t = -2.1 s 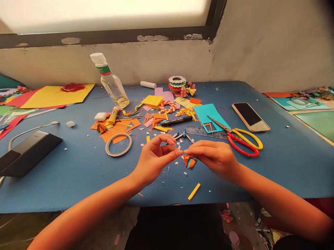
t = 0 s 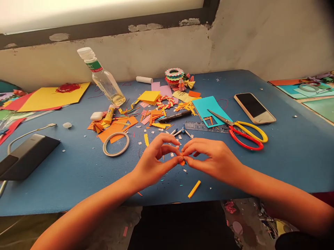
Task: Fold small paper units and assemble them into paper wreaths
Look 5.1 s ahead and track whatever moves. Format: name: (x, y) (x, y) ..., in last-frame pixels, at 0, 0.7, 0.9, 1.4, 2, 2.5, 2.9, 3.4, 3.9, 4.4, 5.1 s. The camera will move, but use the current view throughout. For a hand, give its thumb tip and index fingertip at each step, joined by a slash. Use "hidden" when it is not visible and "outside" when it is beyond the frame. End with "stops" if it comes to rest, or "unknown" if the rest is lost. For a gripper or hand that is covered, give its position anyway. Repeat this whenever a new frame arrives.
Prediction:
orange and teal folded paper tassel: (183, 160) (180, 149) (179, 141) (188, 126) (188, 124) (183, 131) (183, 135) (180, 140) (183, 142) (180, 148) (181, 153)
left hand: (183, 160)/(177, 145) (176, 148)/(166, 137) (173, 142)/(169, 133) (171, 134)/(168, 134) (158, 124)/(155, 122) (165, 130)/(163, 133) (172, 136)/(169, 133) (173, 140)/(174, 132) (176, 146)/(176, 137) (178, 151)/(175, 136) (176, 155)/(177, 149)
right hand: (186, 159)/(183, 160) (183, 152)/(175, 144) (183, 145)/(178, 138) (191, 129)/(188, 124) (192, 127)/(189, 123) (188, 132)/(185, 128) (188, 135)/(183, 132) (187, 140)/(182, 140) (186, 142)/(185, 141) (181, 153)/(179, 147) (184, 157)/(177, 149)

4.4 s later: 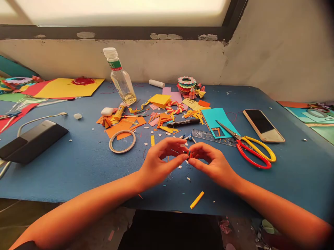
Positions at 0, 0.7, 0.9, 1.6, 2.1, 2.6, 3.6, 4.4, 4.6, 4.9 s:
orange and teal folded paper tassel: (189, 155) (191, 160) (190, 158) (189, 164) (190, 159) (190, 155) (193, 160) (190, 160) (192, 156) (193, 157)
left hand: (188, 158)/(186, 143) (185, 162)/(188, 156) (185, 161)/(188, 156) (186, 165)/(190, 162) (187, 158)/(183, 149) (186, 163)/(184, 145) (189, 166)/(191, 146) (188, 169)/(192, 161) (184, 163)/(184, 148) (189, 169)/(188, 149)
right hand: (190, 160)/(187, 154) (192, 165)/(187, 156) (194, 163)/(193, 157) (193, 167)/(188, 165) (191, 160)/(190, 157) (193, 158)/(192, 155) (194, 158)/(194, 159) (192, 165)/(188, 157) (195, 158)/(186, 150) (197, 155)/(191, 152)

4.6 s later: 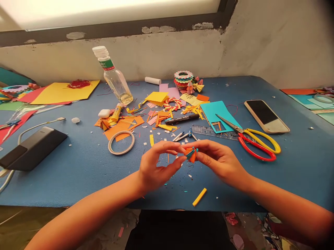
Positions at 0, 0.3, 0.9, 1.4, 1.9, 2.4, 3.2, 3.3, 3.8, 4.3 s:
orange and teal folded paper tassel: (191, 154) (192, 154) (193, 155) (191, 153) (190, 146) (206, 123) (226, 108) (237, 95) (218, 117) (208, 124)
left hand: (183, 161)/(181, 146) (189, 167)/(186, 147) (185, 161)/(185, 149) (187, 163)/(185, 149) (178, 147)/(182, 143) (177, 138)/(172, 124) (165, 124)/(162, 122) (157, 120)/(155, 118) (127, 110)/(125, 105) (144, 123)/(145, 122)
right hand: (194, 156)/(185, 148) (197, 152)/(190, 150) (198, 151)/(192, 152) (196, 150)/(186, 148) (194, 146)/(188, 140) (209, 123)/(206, 120) (230, 104)/(228, 102) (244, 91)/(240, 89) (220, 113)/(218, 108) (209, 123)/(206, 118)

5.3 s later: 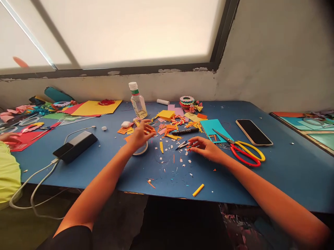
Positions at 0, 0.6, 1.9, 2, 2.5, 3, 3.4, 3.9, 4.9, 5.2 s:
orange and teal folded paper tassel: (188, 146) (183, 155) (178, 109) (176, 111) stops
orange folded paper tassel: (138, 123) (176, 158) (173, 109) (173, 110) hidden hidden hidden hidden hidden hidden
pink and pale blue paper wreath: (187, 99) (187, 99) (187, 99) (187, 99) (188, 97) (188, 97) (195, 91) (197, 89) (212, 73) (214, 71)
teal paper wreath with pink tassel: (187, 102) (187, 102) (187, 102) (187, 102) (188, 100) (187, 99) (190, 94) (194, 87) (193, 80) (197, 74)
left hand: (154, 135)/(151, 123) (180, 167)/(182, 143) (176, 112)/(175, 102) (174, 109)/(174, 102) (183, 97)/(181, 96) (185, 92)/(183, 91) (185, 91)/(184, 91) (190, 92)/(189, 86) (191, 81)/(187, 76) (193, 75)/(190, 70)
right hand: (190, 149)/(187, 143) (185, 159)/(181, 151) (177, 107)/(178, 105) (181, 102)/(182, 100) (191, 94)/(192, 92) unknown

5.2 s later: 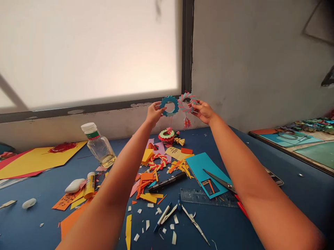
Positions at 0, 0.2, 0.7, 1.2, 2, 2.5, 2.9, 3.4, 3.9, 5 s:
pink and pale blue paper wreath: (187, 102) (188, 101) (193, 106) (192, 108) (189, 111) (191, 118) (196, 135) (204, 139) stops
teal paper wreath with pink tassel: (170, 106) (171, 105) (172, 107) (172, 106) (173, 107) (171, 108) (168, 108) (162, 111) (163, 109) (165, 104)
left hand: (166, 108)/(162, 103) (167, 107)/(163, 102) (170, 108)/(166, 103) (169, 108)/(166, 103) (170, 108)/(166, 104) (167, 109)/(164, 104) (165, 109)/(161, 106) (160, 112)/(156, 108) (160, 111)/(157, 107) (163, 105)/(158, 101)
right hand: (190, 105)/(194, 102) (191, 105)/(195, 101) (195, 109)/(199, 105) (193, 111)/(197, 107) (190, 112)/(192, 108) (193, 116)/(192, 116) (188, 128)/(190, 126) (176, 134)/(177, 131) (181, 136)/(181, 135) (181, 139)/(181, 138)

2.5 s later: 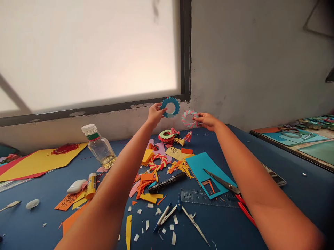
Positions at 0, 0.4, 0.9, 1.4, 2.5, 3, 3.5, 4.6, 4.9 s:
pink and pale blue paper wreath: (190, 118) (196, 134) (203, 138) stops
teal paper wreath with pink tassel: (170, 108) (167, 108) (161, 111) (162, 109) (164, 104) (165, 101) (170, 101) (178, 104) (178, 103)
left hand: (167, 109)/(163, 104) (164, 110)/(161, 106) (159, 113)/(156, 109) (160, 111)/(156, 107) (162, 106)/(157, 102) (163, 102)/(158, 98) (168, 102)/(163, 97) (175, 105)/(171, 100) (176, 104)/(172, 100)
right hand: (193, 116)/(192, 116) (188, 128)/(190, 125) (176, 134)/(177, 131) (181, 136)/(181, 135) (181, 139)/(181, 138) (182, 126)/(181, 125) (185, 118)/(183, 117) (180, 119)/(178, 119) (180, 119)/(178, 119)

